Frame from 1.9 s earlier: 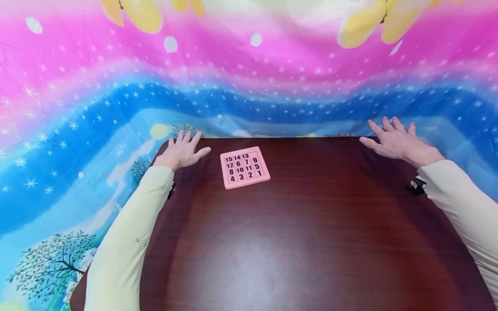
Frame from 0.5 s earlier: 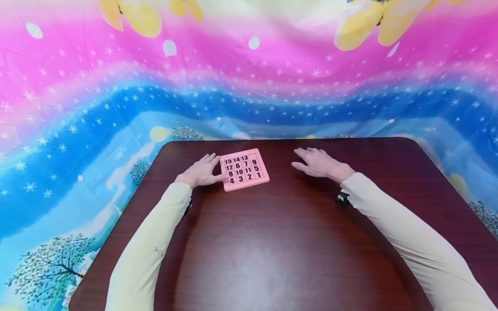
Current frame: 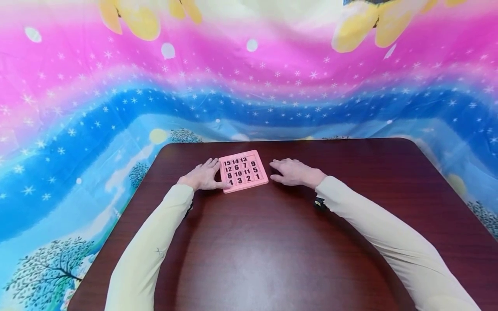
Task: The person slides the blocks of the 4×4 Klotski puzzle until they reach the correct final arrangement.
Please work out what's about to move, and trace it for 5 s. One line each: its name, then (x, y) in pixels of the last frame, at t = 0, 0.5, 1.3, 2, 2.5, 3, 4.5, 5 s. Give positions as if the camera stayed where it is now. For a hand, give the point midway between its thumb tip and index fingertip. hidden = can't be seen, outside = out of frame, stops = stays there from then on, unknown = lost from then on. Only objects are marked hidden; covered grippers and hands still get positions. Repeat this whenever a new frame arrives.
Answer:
pink sliding number puzzle: (243, 171) (243, 172) (250, 176) (265, 186) (280, 193) (291, 200) hidden (294, 202)
left hand: (228, 173) (229, 175) (236, 180) (250, 188) (264, 195) (274, 201) unknown
right hand: (273, 171) (266, 175) (273, 184) (289, 197) (306, 209) (318, 218) (315, 192) (312, 199)

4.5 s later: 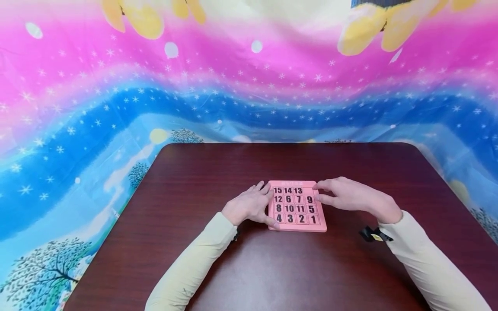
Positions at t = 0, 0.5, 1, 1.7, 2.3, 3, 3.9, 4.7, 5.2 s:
right hand: (318, 195) (315, 203) (314, 210) (315, 212) (314, 207) (313, 203) (316, 222) (317, 223) (315, 217)

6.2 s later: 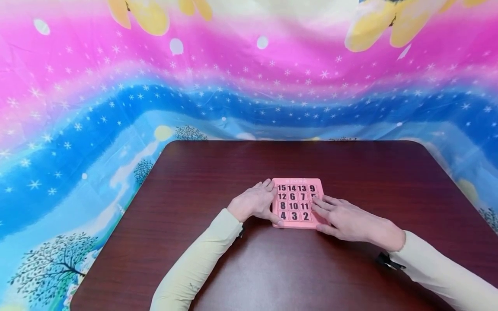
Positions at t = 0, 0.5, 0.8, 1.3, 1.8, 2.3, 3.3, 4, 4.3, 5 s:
right hand: (318, 218) (313, 231) (311, 233) unknown

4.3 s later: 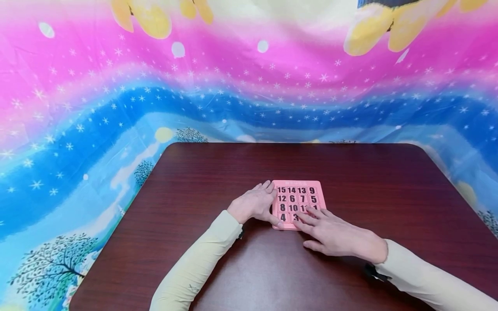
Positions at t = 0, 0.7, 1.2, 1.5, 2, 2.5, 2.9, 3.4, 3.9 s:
right hand: (303, 234) (312, 235) (312, 233) (310, 229) (298, 231) (292, 233) (292, 233) (302, 233) (303, 232)

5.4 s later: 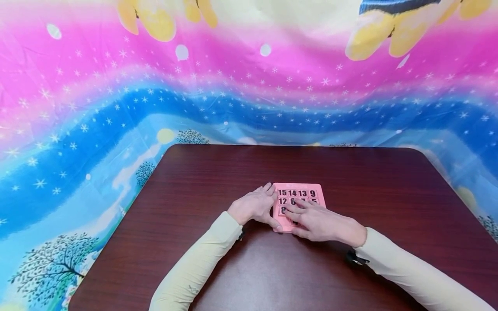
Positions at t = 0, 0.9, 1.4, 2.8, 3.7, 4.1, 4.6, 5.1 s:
right hand: (290, 223) (292, 235) (293, 231) (289, 212) (290, 223) (290, 223) (289, 206) (290, 202)

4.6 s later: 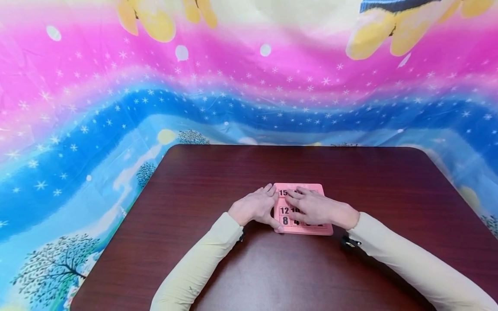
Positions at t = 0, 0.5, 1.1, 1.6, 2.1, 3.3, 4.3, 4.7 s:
right hand: (290, 207) (290, 202) (290, 206) (290, 214) (295, 207) (297, 204) (294, 202) (305, 200)

